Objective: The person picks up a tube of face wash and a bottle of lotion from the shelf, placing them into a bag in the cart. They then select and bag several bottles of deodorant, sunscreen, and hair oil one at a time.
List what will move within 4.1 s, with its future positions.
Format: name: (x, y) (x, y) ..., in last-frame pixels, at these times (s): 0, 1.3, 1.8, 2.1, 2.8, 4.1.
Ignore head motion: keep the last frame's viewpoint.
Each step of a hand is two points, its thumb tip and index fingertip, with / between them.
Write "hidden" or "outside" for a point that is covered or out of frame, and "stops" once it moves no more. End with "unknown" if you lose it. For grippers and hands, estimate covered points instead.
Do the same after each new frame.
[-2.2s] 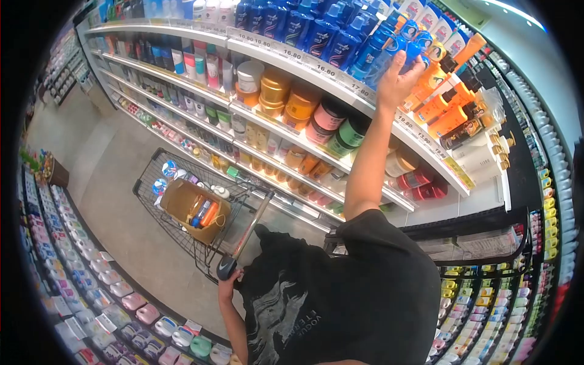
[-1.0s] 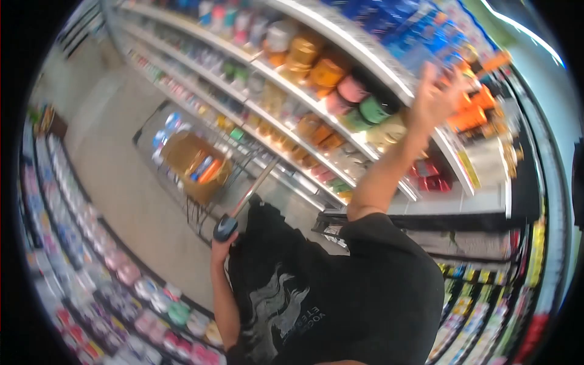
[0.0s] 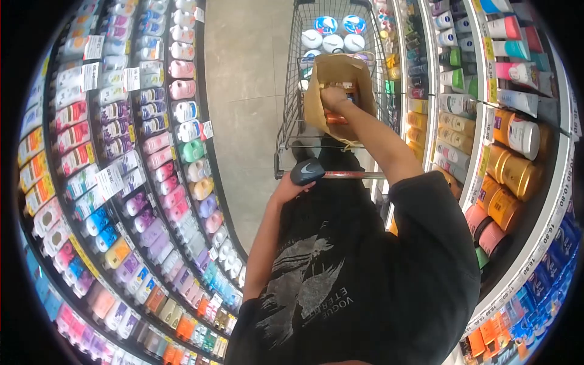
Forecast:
wire shopping cart: (336, 96) (342, 133) (357, 133) (359, 140) (355, 137) (332, 119)
clear bottle with blue cap: hidden (377, 188) (467, 343) (493, 348) (506, 326) hidden
left hand: (314, 184)/(311, 174) (308, 204)/(307, 198) (317, 201)/(315, 195) (319, 204)/(317, 196) (316, 201)/(315, 194) (312, 213)/(315, 191)
right hand: (324, 104)/(325, 95) (394, 187)/(383, 177) (458, 364)/(478, 349) (488, 362)/(494, 361) (501, 342)/(501, 343) outside

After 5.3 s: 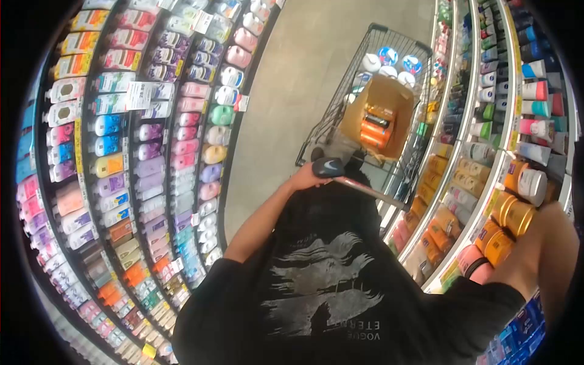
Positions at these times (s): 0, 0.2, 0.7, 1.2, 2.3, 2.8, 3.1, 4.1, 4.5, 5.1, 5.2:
wire shopping cart: (376, 117) (377, 117) (377, 114) (379, 120) (382, 103) (383, 110) (381, 111) (381, 108) (382, 104) (376, 113) (374, 121)
yellow hair oil bottle: (379, 112) (379, 112) (379, 112) (379, 112) (379, 112) (379, 112) (379, 112) (379, 112) (380, 114) (384, 118) (391, 151)
left hand: (330, 181)/(331, 173) (330, 181)/(330, 173) (331, 182)/(331, 173) (330, 179)/(330, 172) (325, 179)/(326, 164) (330, 181)/(330, 171) (329, 183)/(329, 171) (332, 176)/(332, 168) (337, 172)/(334, 166) (321, 192)/(328, 176) (318, 195)/(326, 182)

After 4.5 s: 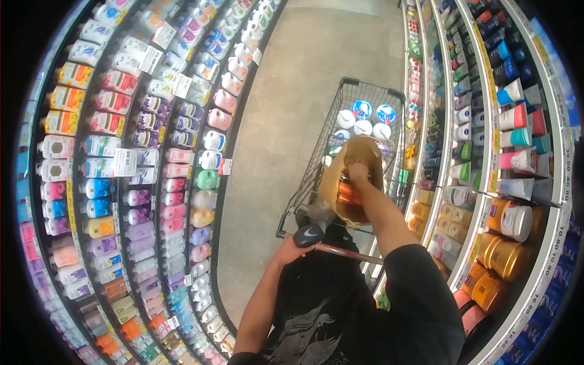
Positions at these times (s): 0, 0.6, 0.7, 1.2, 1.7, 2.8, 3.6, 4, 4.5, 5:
wire shopping cart: (354, 173) (348, 187) (345, 197) (338, 235) (345, 230) (348, 244) (338, 247) (339, 237) (350, 211) (352, 203)
yellow hair oil bottle: (353, 187) (354, 196) (361, 230) (353, 297) (363, 313) hidden hidden hidden hidden hidden
orange spray bottle with black cap: (347, 200) (347, 200) (347, 200) (347, 200) (347, 200) (347, 200) (347, 200) (347, 200) (345, 205) (342, 212)
left hand: (314, 248)/(312, 241) (301, 267)/(307, 251) (298, 270)/(305, 257) (294, 284)/(301, 276) (298, 281)/(299, 274) (297, 289)/(297, 284) (295, 292)/(295, 284) (296, 294)/(296, 286) (302, 284)/(300, 277) (306, 279)/(303, 273)
right hand: (352, 174)/(352, 167) (364, 204)/(355, 204) (377, 235)/(356, 235) (342, 301)/(353, 290) (357, 317)/(360, 308) unknown

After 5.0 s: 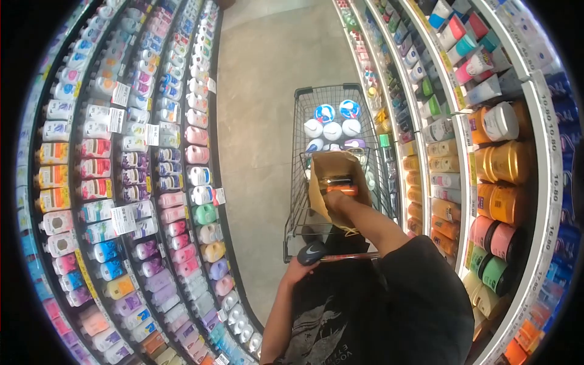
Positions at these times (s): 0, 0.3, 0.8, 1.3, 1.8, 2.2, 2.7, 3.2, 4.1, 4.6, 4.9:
wire shopping cart: (336, 175) (341, 184) (338, 206) (332, 202) (342, 199) (342, 197) (339, 202) (337, 196) (334, 167) (329, 168) (331, 176)
orange spray bottle with black cap: (338, 208) (338, 204) (350, 257) (370, 281) hidden hidden hidden hidden hidden hidden hidden
orange spray bottle with black cap: (345, 192) (345, 192) (345, 192) (345, 192) (345, 192) (345, 192) (345, 192) (345, 192) (337, 187) (334, 185) (333, 197)
left hand: (319, 264)/(316, 259) (317, 267)/(315, 260) (307, 274)/(308, 267) (309, 276)/(311, 267) (310, 270)/(309, 263) (309, 270)/(309, 263) (308, 272)/(308, 265) (311, 273)/(309, 266) (315, 255)/(312, 251) (315, 254)/(312, 252) (316, 262)/(313, 256)
right hand: (330, 207)/(330, 204) (332, 184)/(326, 194) (372, 250)/(358, 251) (395, 284)/(379, 283) unknown

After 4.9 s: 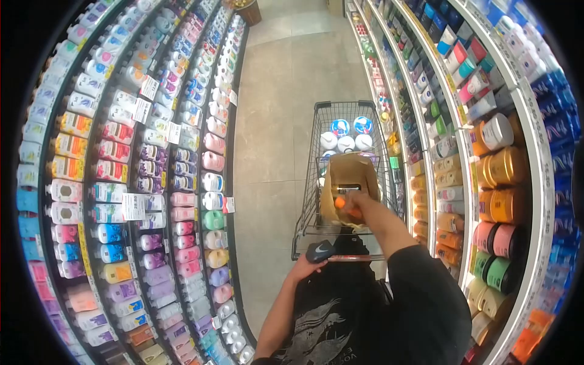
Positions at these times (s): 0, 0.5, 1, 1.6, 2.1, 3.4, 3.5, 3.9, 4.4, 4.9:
wire shopping cart: (347, 182) (346, 206) (353, 215) (354, 211) (355, 210) (336, 206) (337, 203) (340, 185) (341, 175) (340, 192)
orange spray bottle with black cap: (346, 205) (371, 244) (394, 290) hidden hidden hidden hidden hidden hidden hidden
dark bottle with gold cap: (348, 188) (348, 188) (348, 188) (348, 188) (348, 188) (348, 188) (348, 188) (352, 194) (360, 203) (372, 219)
left hand: (327, 263)/(323, 258) (316, 278)/(319, 271) (318, 276)/(318, 270) (319, 273)/(319, 266) (318, 272)/(319, 266) (317, 279)/(318, 267) (318, 277)/(319, 265) (319, 272)/(320, 259) (323, 255)/(322, 250) (316, 276)/(321, 267)
right hand: (345, 213)/(348, 206) (387, 234)/(367, 235) (409, 290)/(398, 278) unknown

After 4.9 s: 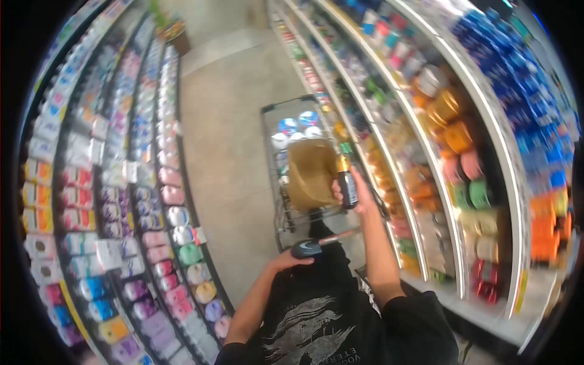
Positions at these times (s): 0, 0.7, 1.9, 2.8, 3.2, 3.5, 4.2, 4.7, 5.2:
wire shopping cart: (308, 173) (323, 197) (334, 203) stops
dark bottle with gold cap: (346, 182) (349, 249) (550, 297) (550, 274) (549, 270) (548, 271) (550, 281) (548, 274) (510, 324)
left hand: (312, 260)/(314, 251) (312, 275)/(316, 252) (318, 273)/(315, 269) (319, 278)/(315, 272) stops
right hand: (353, 167)/(338, 183) (354, 234)/(345, 239) unknown

